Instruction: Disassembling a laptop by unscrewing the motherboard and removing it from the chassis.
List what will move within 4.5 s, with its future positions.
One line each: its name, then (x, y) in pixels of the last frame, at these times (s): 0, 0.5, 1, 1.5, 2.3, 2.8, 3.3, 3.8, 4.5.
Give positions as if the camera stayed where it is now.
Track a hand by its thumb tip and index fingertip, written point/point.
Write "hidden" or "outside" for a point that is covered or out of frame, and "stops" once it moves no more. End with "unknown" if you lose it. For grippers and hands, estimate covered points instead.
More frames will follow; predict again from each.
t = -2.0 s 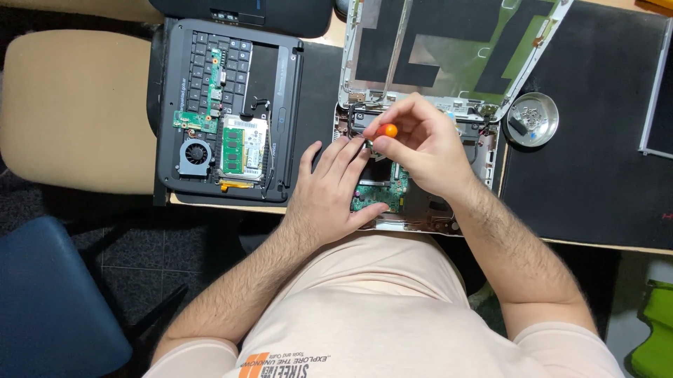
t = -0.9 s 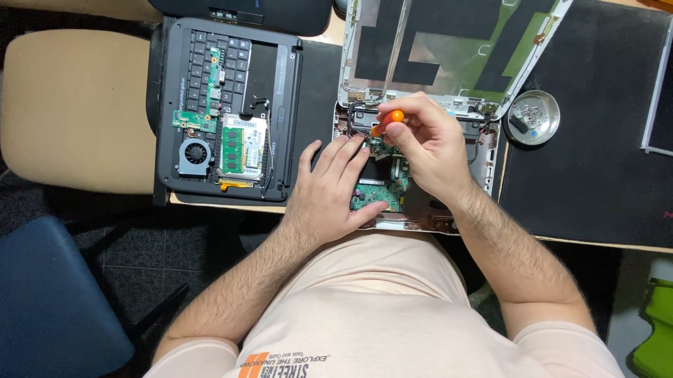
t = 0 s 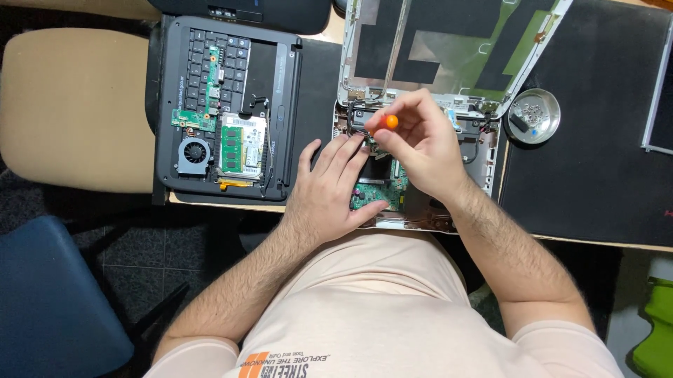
left hand: (388, 204)/(368, 148) (388, 205)/(368, 149) (388, 205)/(367, 149) (387, 204)/(368, 149) (387, 204)/(367, 148) (388, 203)/(366, 150) (386, 203)/(366, 160) (375, 209)/(371, 157) (372, 208)/(373, 159)
right hand: (377, 132)/(383, 110) (390, 119)/(385, 101) (391, 119)/(385, 102) (394, 127)/(376, 96) (401, 114)/(391, 97) stops

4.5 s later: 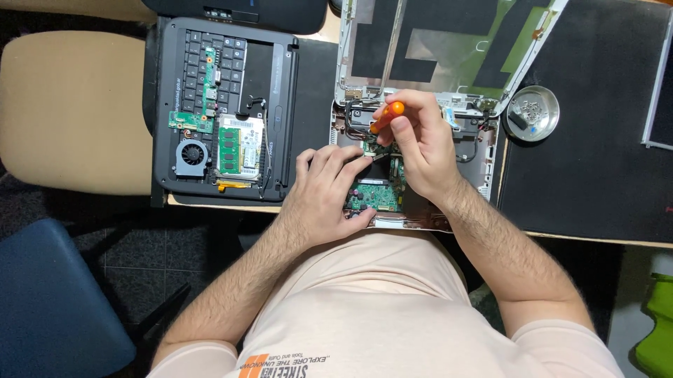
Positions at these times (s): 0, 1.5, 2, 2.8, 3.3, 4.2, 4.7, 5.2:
orange-handled screwdriver: (384, 119) (615, 123) (547, 158) (463, 188) (466, 171) (470, 150) (445, 192) (429, 127)
green motherboard: (374, 174) (374, 174) (377, 176) (377, 193) (377, 196) (361, 210) (371, 187) (353, 189)
left hand: (371, 208)/(371, 159) (374, 211)/(364, 164) (375, 208)/(361, 156) (384, 237)/(361, 182) (380, 235)/(359, 183) (361, 251)/(347, 190) (377, 230)/(352, 183) (308, 188)/(309, 159)
right hand: (400, 116)/(389, 100) (594, 115)/(599, 115) (530, 165)/(511, 157) (416, 215)/(442, 197) (422, 182)/(448, 177) (437, 157)/(454, 147) (404, 223)/(433, 202) (378, 158)/(415, 138)

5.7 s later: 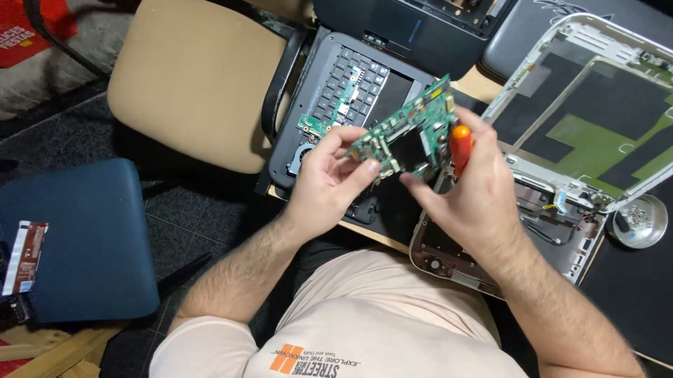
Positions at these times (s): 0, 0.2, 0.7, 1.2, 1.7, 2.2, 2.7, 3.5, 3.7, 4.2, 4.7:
orange-handled screwdriver: (461, 150) (486, 108) (474, 45) (367, 53) (428, 56) (461, 18) (460, 26) (463, 45) (467, 89) (414, 123) (410, 57)
green motherboard: (408, 134) (434, 99) (418, 47) (338, 68) (343, 83) stops
narrow L-shaped green port board: (343, 105) (343, 105) (354, 95) (281, 88) (334, 117) (420, 95) (406, 106) (403, 108) (403, 119) (389, 154) (405, 87)
left hand: (376, 165)/(374, 142) (348, 114)/(356, 97) (351, 111)/(333, 106) (280, 107)/(265, 113) (325, 128)/(308, 122) (365, 146)/(344, 130) (388, 145)/(363, 111) (411, 170)/(383, 120) (384, 138)/(384, 119) (379, 145)/(389, 149) (375, 157)/(362, 159)
right hand: (405, 175)/(461, 113) (428, 138)/(485, 73) (423, 86)/(473, 17) (371, 102)/(371, 36) (383, 89)/(387, 60) (447, 49)/outside (424, 53)/(447, 41) (418, 77)/(448, 68) (409, 119)/(406, 107) (405, 144)/(425, 125) (440, 63)/(434, 63)

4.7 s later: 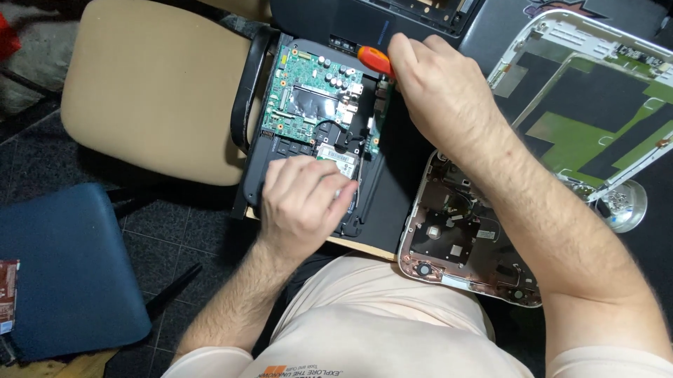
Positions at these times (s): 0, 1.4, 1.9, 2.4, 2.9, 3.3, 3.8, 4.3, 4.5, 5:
orange-handled screwdriver: (383, 64) (615, 274) outside outside outside outside (638, 293) (577, 246) stops
white laptop chassis with Alpinestars sticker: (513, 173) (513, 173) (502, 190) (518, 193) (519, 210) (525, 234) (491, 235) (473, 226) (470, 227) (511, 253)
left hand: (355, 177)/(342, 183) (459, 223)/(457, 196) (514, 101)/(484, 58) (512, 128)/(524, 85) (514, 165)/(484, 168) (491, 250)/(474, 207) (418, 291)/(451, 210) (425, 265)/(430, 194) (429, 263)/(427, 192) (492, 270)/(493, 210)
right hand: (415, 68)/(408, 70) (607, 273)/(591, 266) outside/(671, 205) outside/(671, 227) outside/(660, 242) outside/(650, 260) (573, 319)/(620, 295) (574, 256)/(593, 239) (547, 270)/(552, 269) (589, 308)/(583, 267)

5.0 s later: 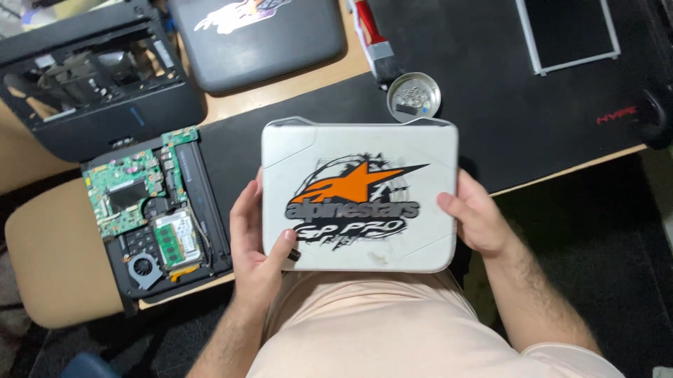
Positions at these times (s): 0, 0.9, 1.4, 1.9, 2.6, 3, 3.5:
white laptop chassis with Alpinestars sticker: (359, 195) (510, 52) (481, 62) (475, 62) (469, 34) (464, 25) (464, 25)
left hand: (289, 230)/(255, 187) (346, 212)/(347, 198) (348, 212)/(350, 196) (348, 213)/(350, 201) (347, 213)/(349, 206) (333, 192)/(313, 206) (296, 117)/(256, 62)
right hand: (441, 197)/(432, 164) (519, 109)/(550, 81) (494, 118)/(587, 86) (496, 137)/(555, 93) (457, 117)/(471, 91) (342, 141)/(340, 93) (304, 3)/outside

